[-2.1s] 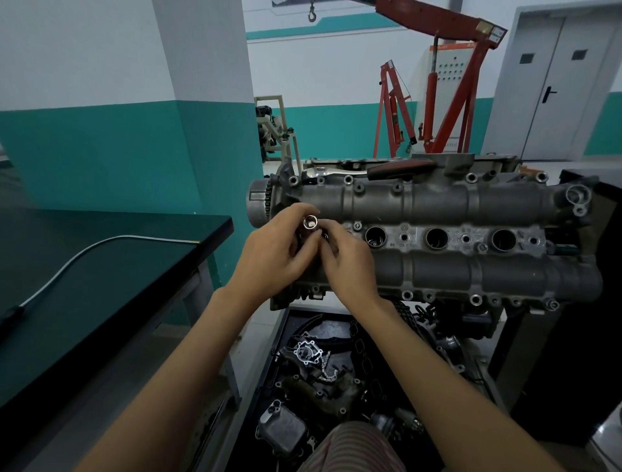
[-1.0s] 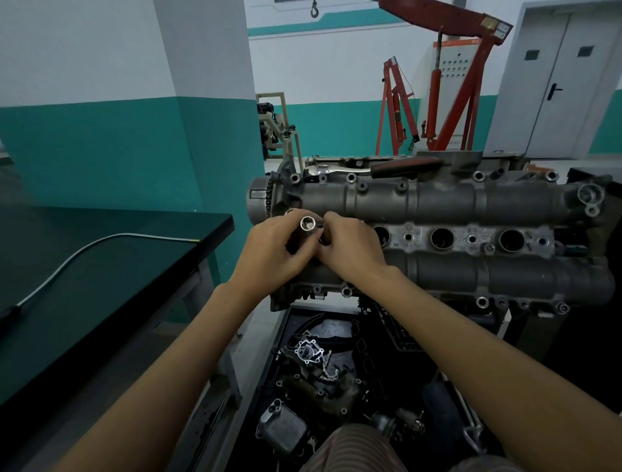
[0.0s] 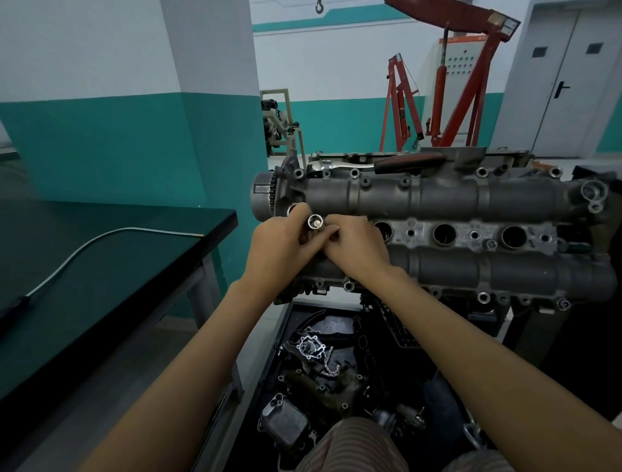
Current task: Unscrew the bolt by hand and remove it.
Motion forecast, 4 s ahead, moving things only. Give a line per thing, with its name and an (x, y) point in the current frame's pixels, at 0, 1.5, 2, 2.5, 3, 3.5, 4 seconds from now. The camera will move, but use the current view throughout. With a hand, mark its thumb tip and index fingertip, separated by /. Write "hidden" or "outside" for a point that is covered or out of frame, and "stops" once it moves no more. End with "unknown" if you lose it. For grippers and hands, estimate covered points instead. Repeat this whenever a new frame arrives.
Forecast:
left hand: (336, 225)/(306, 223) (336, 223)/(312, 223) (332, 221)/(320, 212) (332, 223)/(321, 208) (332, 222)/(318, 211) (327, 222)/(319, 205) (327, 224)/(320, 210)

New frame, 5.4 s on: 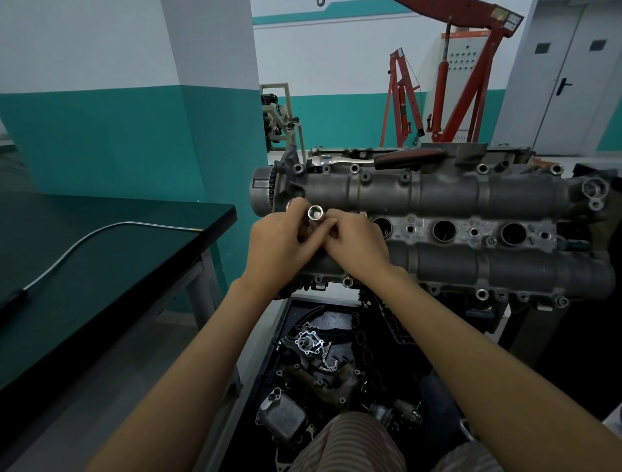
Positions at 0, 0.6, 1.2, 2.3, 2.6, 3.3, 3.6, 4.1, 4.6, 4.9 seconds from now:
left hand: (330, 215)/(308, 216) (326, 217)/(318, 205) (323, 213)/(310, 208) (332, 215)/(302, 220) (334, 215)/(312, 207) (327, 211)/(312, 212) (325, 215)/(316, 214) (324, 218)/(320, 209) (330, 216)/(316, 212) (330, 211)/(303, 223)
right hand: (316, 224)/(327, 235) (318, 229)/(329, 232) (312, 224)/(329, 223) (311, 224)/(328, 235) (314, 224)/(319, 224) (313, 224)/(319, 221) (312, 226)/(329, 220) (315, 227)/(326, 227) (318, 227)/(334, 233) (312, 225)/(329, 229)

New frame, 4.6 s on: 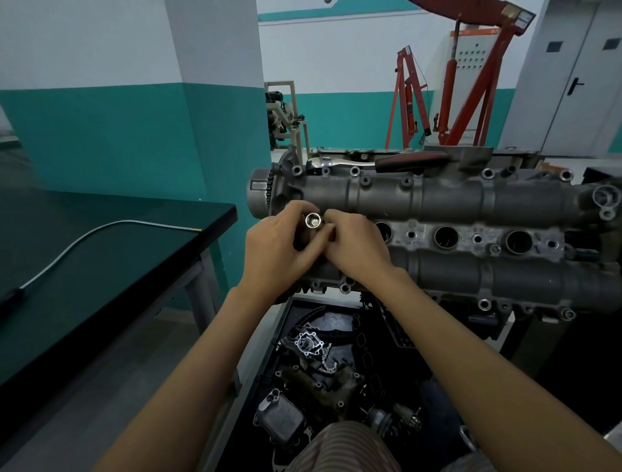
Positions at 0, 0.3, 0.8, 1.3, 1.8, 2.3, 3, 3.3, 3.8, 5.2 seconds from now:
left hand: (328, 221)/(313, 216) (328, 216)/(300, 227) (327, 218)/(304, 224) (327, 218)/(311, 214) (323, 220)/(318, 204) (319, 218)/(313, 209) (331, 219)/(309, 224) (326, 214)/(302, 226) (333, 219)/(310, 221) (323, 219)/(317, 210)
right hand: (316, 231)/(332, 238) (310, 229)/(328, 234) (314, 228)/(328, 238) (316, 229)/(326, 235) (312, 227)/(327, 224) (311, 228)/(328, 222) (316, 230)/(326, 235) (310, 228)/(323, 232) (315, 229)/(322, 236) (310, 229)/(326, 226)

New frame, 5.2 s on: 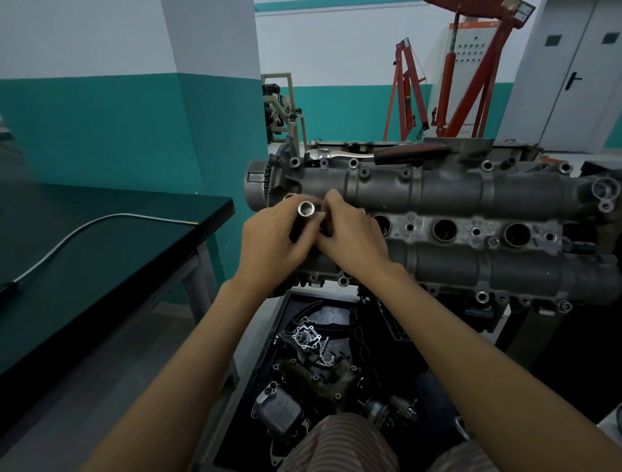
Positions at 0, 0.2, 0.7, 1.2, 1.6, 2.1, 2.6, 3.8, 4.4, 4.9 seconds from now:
left hand: (321, 211)/(315, 202) (331, 209)/(302, 221) (327, 209)/(299, 217) (327, 210)/(307, 210) (326, 209)/(303, 218) (328, 210)/(302, 216) (323, 208)/(300, 216) (327, 209)/(309, 211) (319, 209)/(313, 199) (318, 209)/(310, 201)

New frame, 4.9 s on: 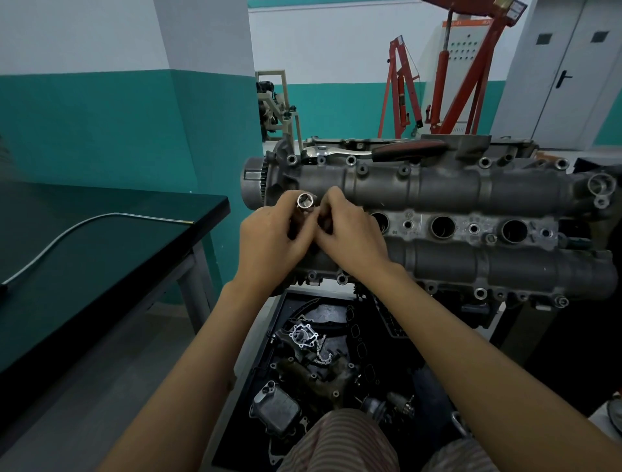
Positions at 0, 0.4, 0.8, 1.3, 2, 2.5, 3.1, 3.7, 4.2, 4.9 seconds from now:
left hand: (316, 207)/(308, 199) (318, 206)/(310, 196) (321, 207)/(305, 209) (322, 208)/(309, 200) (324, 205)/(301, 213) (319, 204)/(301, 210) (320, 205)/(299, 212) (324, 206)/(301, 207) (321, 204)/(303, 204) (320, 207)/(297, 213)
right hand: (308, 217)/(325, 215) (310, 219)/(325, 220) (310, 218)/(325, 225) (309, 217)/(325, 221) (304, 221)/(321, 222) stops

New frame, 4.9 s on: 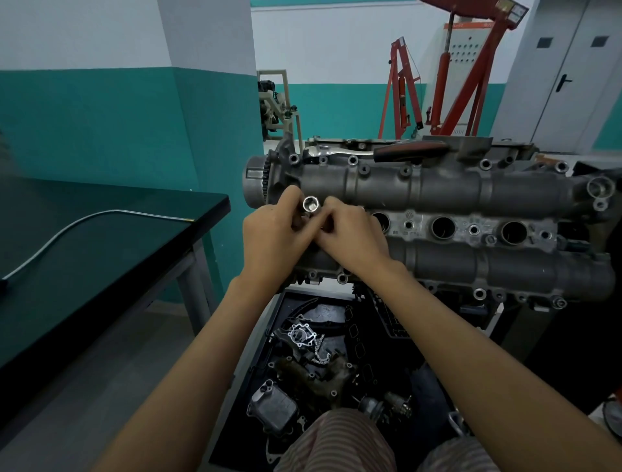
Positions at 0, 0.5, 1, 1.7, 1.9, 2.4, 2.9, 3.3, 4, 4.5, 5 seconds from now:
left hand: (322, 206)/(299, 212) (325, 204)/(300, 214) (320, 207)/(308, 208) (327, 209)/(302, 215) (321, 208)/(316, 200) (320, 210)/(315, 203) (316, 209)/(310, 197) (323, 210)/(311, 195) (326, 207)/(299, 215) stops

